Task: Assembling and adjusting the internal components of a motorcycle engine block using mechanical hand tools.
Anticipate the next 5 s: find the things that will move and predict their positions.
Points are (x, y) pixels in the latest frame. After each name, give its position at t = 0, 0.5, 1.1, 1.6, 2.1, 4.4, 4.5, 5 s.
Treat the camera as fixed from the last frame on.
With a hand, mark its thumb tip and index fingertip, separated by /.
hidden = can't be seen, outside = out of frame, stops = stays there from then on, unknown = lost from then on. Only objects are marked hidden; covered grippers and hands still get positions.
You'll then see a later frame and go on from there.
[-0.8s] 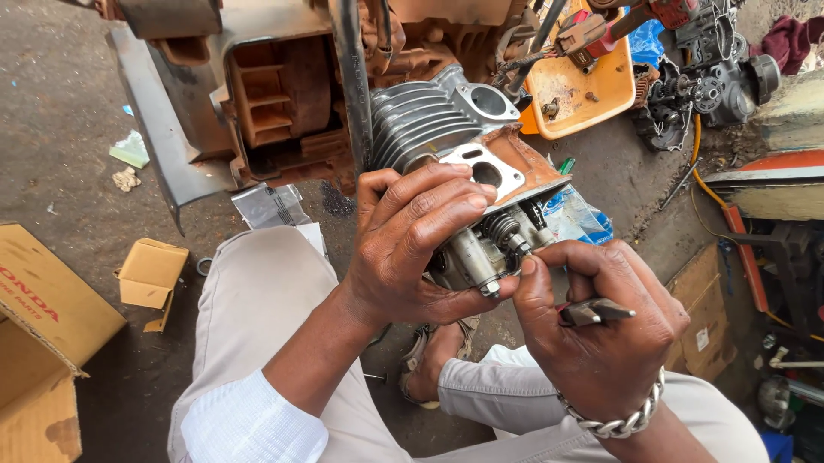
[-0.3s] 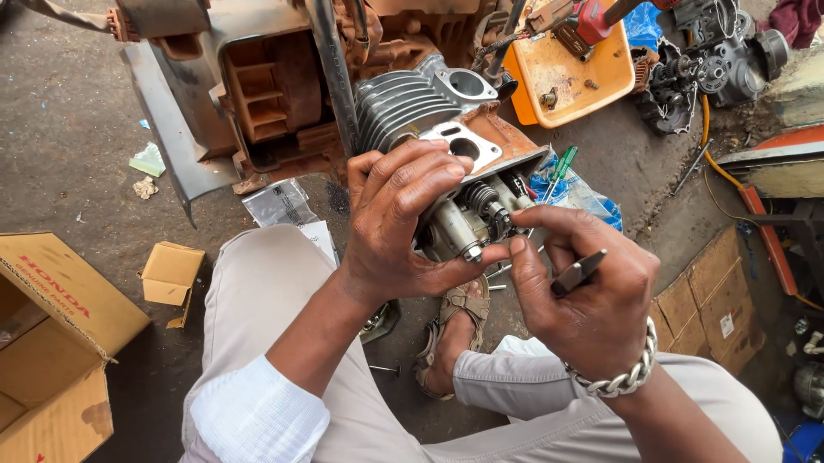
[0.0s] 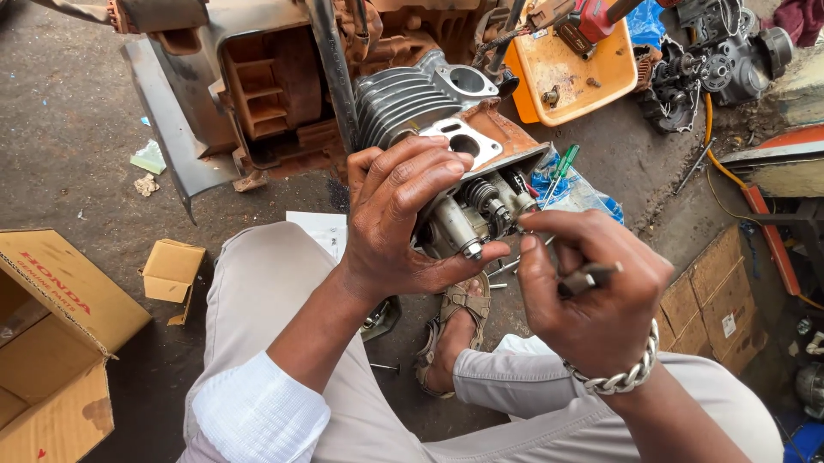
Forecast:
metal feeler gauge: (587, 278) (589, 279) (569, 279) (575, 265) (574, 270) (413, 271) (418, 253) hidden
left hand: (509, 252)/(456, 169) (510, 253)/(459, 170) (510, 252)/(461, 173) (507, 252)/(462, 175) (508, 255)/(462, 176) (427, 205)/(429, 180) (458, 196)/(461, 167) (528, 204)/(533, 181)
right hand: (527, 236)/(530, 206) (528, 232)/(530, 216) (525, 226)/(533, 198) (514, 221)/(522, 203) (513, 222)/(524, 206) (432, 288)/(430, 284) (435, 281)/(437, 266) (444, 289)/(451, 279)

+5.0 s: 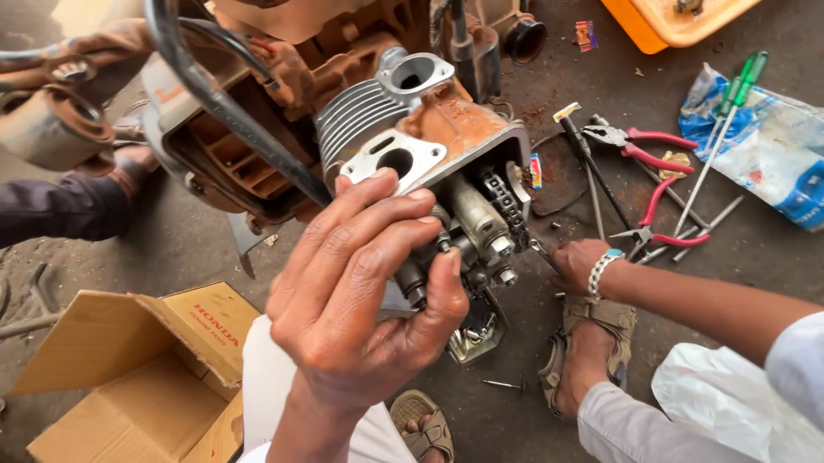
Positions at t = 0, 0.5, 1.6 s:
steel spanner: (550, 260) (574, 212) (491, 219)
left hand: (443, 241)/(427, 220) (438, 243)/(417, 220) (436, 281)/(409, 240)
right hand: (554, 276)/(562, 263) (562, 212)/(560, 206) (549, 202)/(525, 177)

